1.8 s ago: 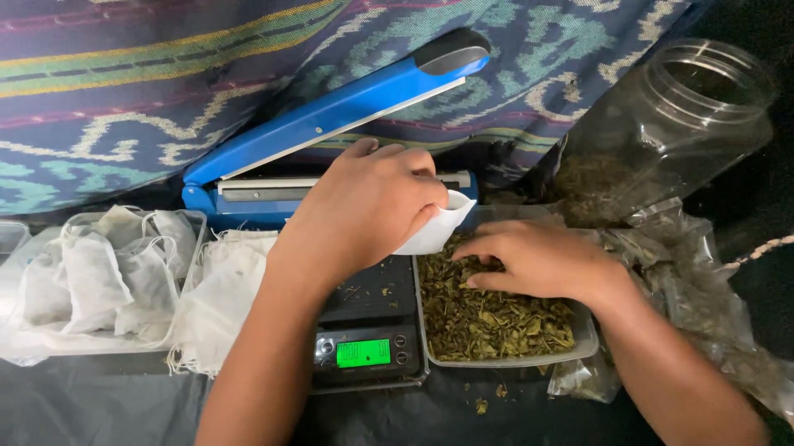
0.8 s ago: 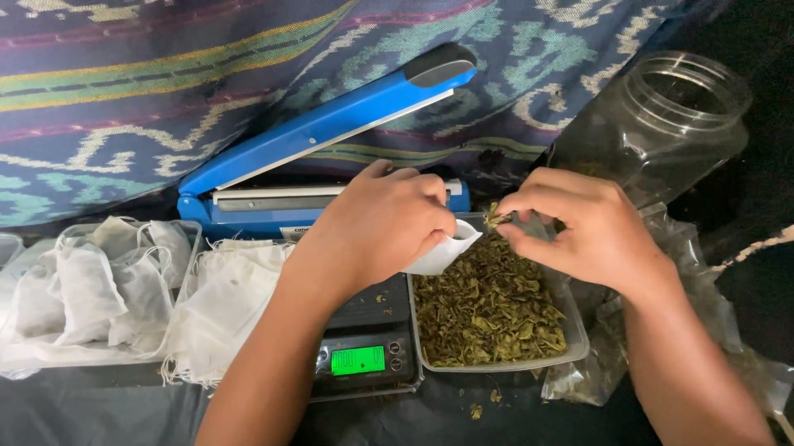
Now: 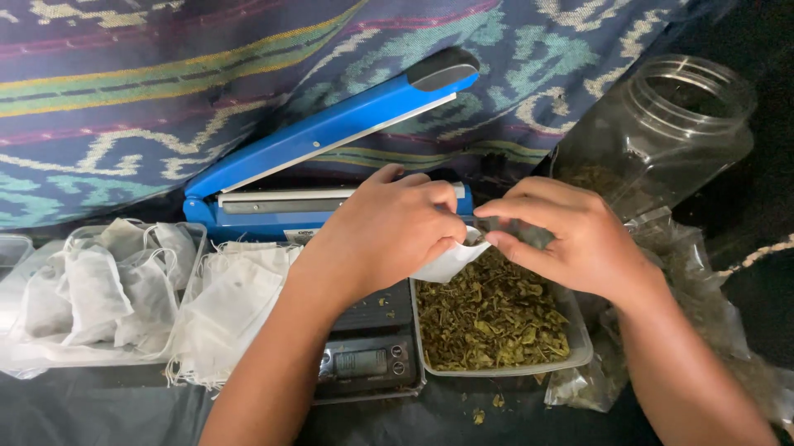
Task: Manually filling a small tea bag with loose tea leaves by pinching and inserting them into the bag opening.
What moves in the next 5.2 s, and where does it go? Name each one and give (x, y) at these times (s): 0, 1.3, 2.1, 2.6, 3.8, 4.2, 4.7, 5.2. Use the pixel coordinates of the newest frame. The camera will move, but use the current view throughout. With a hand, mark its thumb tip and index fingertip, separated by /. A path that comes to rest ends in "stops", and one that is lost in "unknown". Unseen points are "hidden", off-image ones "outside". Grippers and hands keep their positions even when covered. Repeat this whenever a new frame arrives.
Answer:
left hand: (450, 232)/(441, 253) (451, 226)/(437, 242) (448, 225)/(441, 238) (454, 227)/(444, 244) (451, 232)/(446, 244) (454, 246)/(442, 250) (456, 224)/(451, 242) (458, 228)/(454, 243)
right hand: (490, 237)/(477, 212) (483, 246)/(472, 236) (492, 243)/(469, 221) (496, 246)/(470, 241) (486, 258)/(485, 247) (495, 267)/(498, 250) (494, 253)/(501, 241) (486, 251)/(475, 232)

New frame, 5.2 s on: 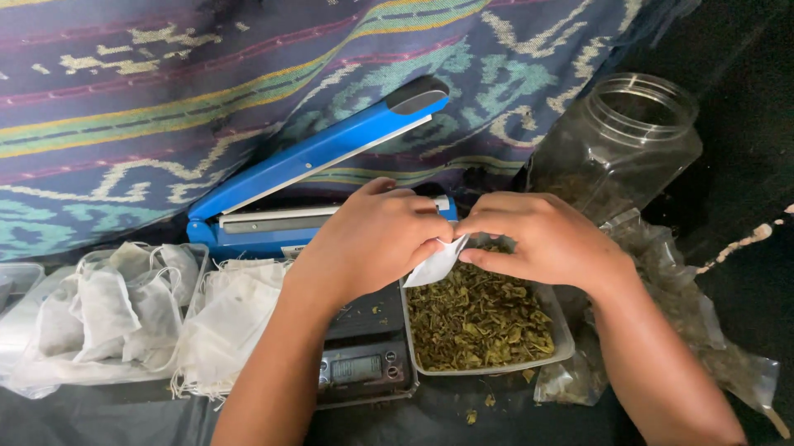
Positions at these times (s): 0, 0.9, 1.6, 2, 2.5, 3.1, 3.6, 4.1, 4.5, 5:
white drawstring tea bag: (437, 260) (445, 250) (443, 249) (448, 253) (454, 270) (452, 266) (460, 288) (418, 247) (425, 256) (442, 260)
left hand: (438, 236)/(436, 250) (440, 231)/(438, 241) (436, 226)/(439, 236) (443, 236)/(440, 241) (444, 231)/(435, 244) (444, 232)/(431, 236) (456, 246)/(443, 253) (422, 230)/(416, 237) (421, 228)/(416, 247) (435, 239)/(428, 261)
right hand: (465, 255)/(454, 239) (474, 255)/(459, 232) (472, 254)/(455, 231) (477, 247)/(475, 238) (478, 249)/(466, 251) (481, 244)/(454, 237) (472, 259)/(476, 276) (472, 242)/(452, 226) (461, 289)/(458, 286) (480, 237)/(467, 226)

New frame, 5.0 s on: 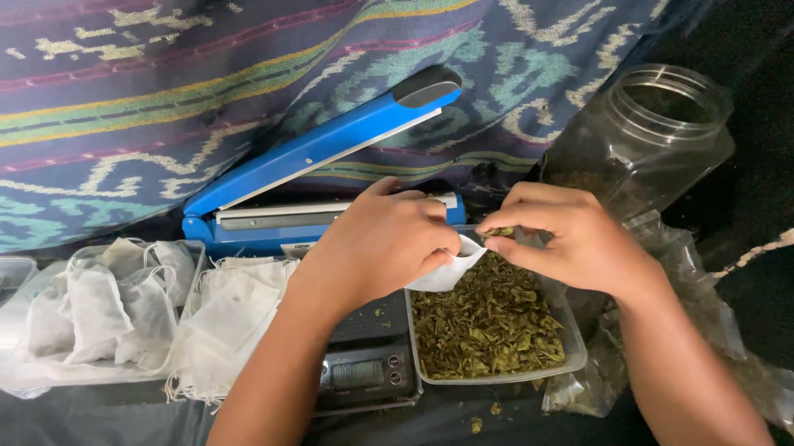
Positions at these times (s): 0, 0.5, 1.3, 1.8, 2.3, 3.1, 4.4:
white drawstring tea bag: (449, 265) (449, 270) (448, 273) (447, 259) (428, 241) (450, 261) (447, 266)
pinch of dried tea leaves: (499, 232) (473, 233) hidden hidden hidden hidden hidden
left hand: (442, 243)/(434, 265) (447, 242)/(437, 265) (450, 239)/(442, 249) (439, 235)/(430, 250) (414, 222)/(401, 241) (442, 236)/(435, 254) (443, 238)/(435, 259)
right hand: (491, 242)/(477, 230) (481, 249)/(465, 218) (472, 253)/(458, 245) (483, 239)/(458, 230) (465, 262)/(446, 250) (483, 234)/(466, 218) (485, 240)/(481, 225)

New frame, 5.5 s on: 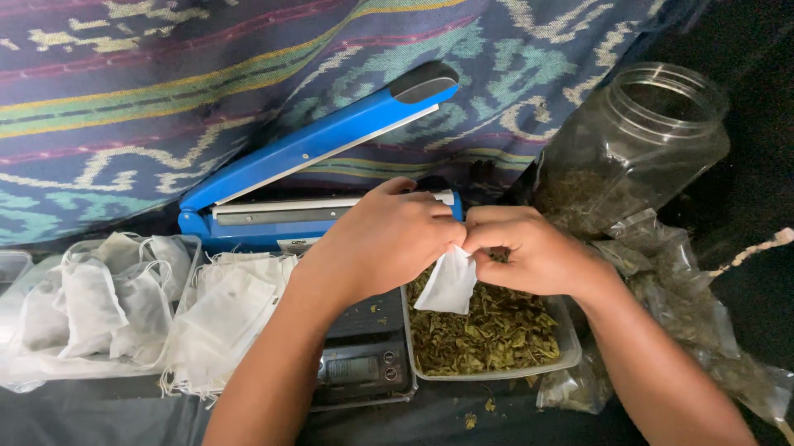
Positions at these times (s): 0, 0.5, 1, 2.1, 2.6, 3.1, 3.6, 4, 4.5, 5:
white drawstring tea bag: (448, 280) (458, 246) (458, 254) (448, 282) (465, 275) (473, 276) (470, 266) (494, 260) (483, 275) (470, 282)
left hand: (438, 239)/(429, 259) (439, 209)/(466, 196) (452, 222)/(462, 227) (457, 236)/(481, 239) (438, 209)/(456, 224) (416, 204)/(449, 211) (468, 241)/(455, 234) (484, 250)/(476, 232) (497, 252)/(491, 256) (476, 258)/(474, 275)
right hand: (474, 253)/(470, 267) (493, 240)/(458, 208) (465, 242)/(470, 235) (466, 257)/(464, 250) (467, 254)/(466, 250) (469, 256)/(471, 256) (472, 227)/(476, 230) (486, 218)/(487, 224) (504, 214)/(515, 232) (589, 192)/(595, 212)

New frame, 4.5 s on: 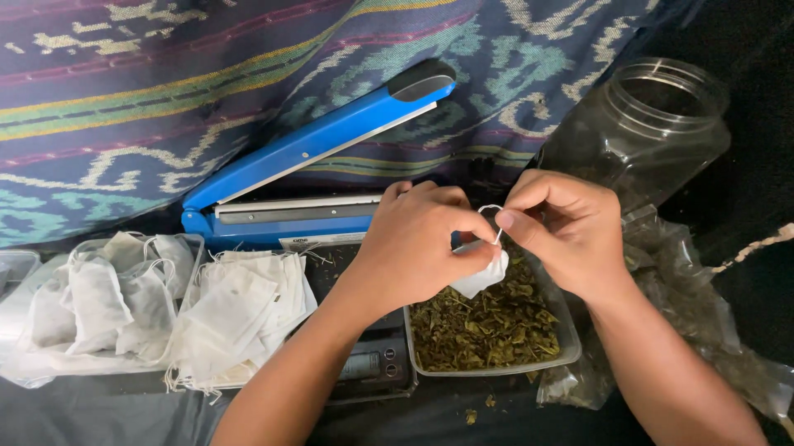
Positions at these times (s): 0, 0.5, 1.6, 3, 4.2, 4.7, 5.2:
white drawstring tea bag: (480, 271) (467, 278) (456, 278) (428, 227) (441, 250) (456, 261) (435, 236)
left hand: (494, 248)/(488, 252) (473, 255)/(472, 271) (486, 248)/(480, 255) (441, 207)/(439, 214) (458, 221)/(460, 229) (463, 226)/(463, 230) (436, 200)/(436, 219)
right hand: (500, 210)/(511, 228) (584, 187)/(590, 207) (496, 233)/(511, 250) (515, 249)/(526, 268) (466, 256)/(466, 229) (485, 236)/(486, 235) (488, 232)/(485, 220)

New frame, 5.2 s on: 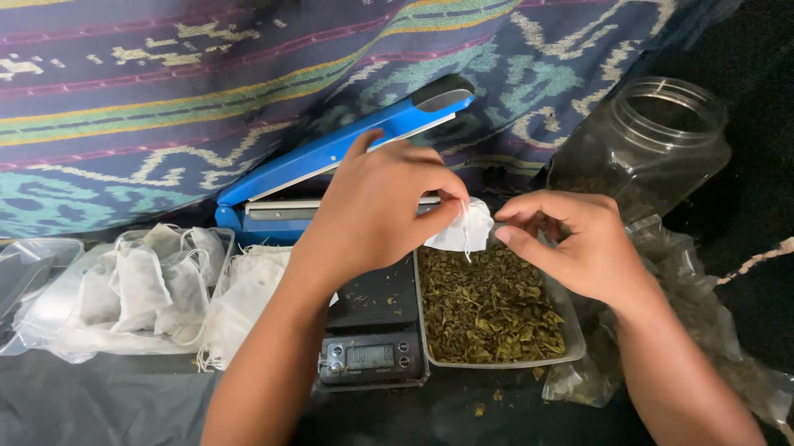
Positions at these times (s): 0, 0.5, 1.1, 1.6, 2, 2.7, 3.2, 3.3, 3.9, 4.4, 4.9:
white drawstring tea bag: (462, 227) (343, 222) (168, 221) (177, 241) (180, 233) stops
white drawstring tea bag: hidden hidden hidden hidden hidden (393, 287) (441, 305) (437, 308) (458, 284) (464, 298) (458, 316)
left hand: (458, 200)/(457, 218) (338, 198)/(343, 204) (147, 178)/(168, 183) (167, 215)/(178, 214) (270, 275)/(283, 260) (381, 262)/(372, 268) (448, 260)/(443, 269) (450, 260)/(442, 268) (455, 251)/(450, 258) (461, 273)/(455, 275) (457, 282)/(454, 280)
right hand: (502, 232)/(500, 222) (493, 255)/(486, 238) (486, 272)/(475, 250) (485, 282)/(473, 257) (489, 285)/(475, 262) (496, 273)/(481, 238) (467, 284)/(471, 269) (467, 286)/(470, 273) (482, 267)/(485, 260) (481, 281)/(491, 276) (494, 315)/(489, 303)

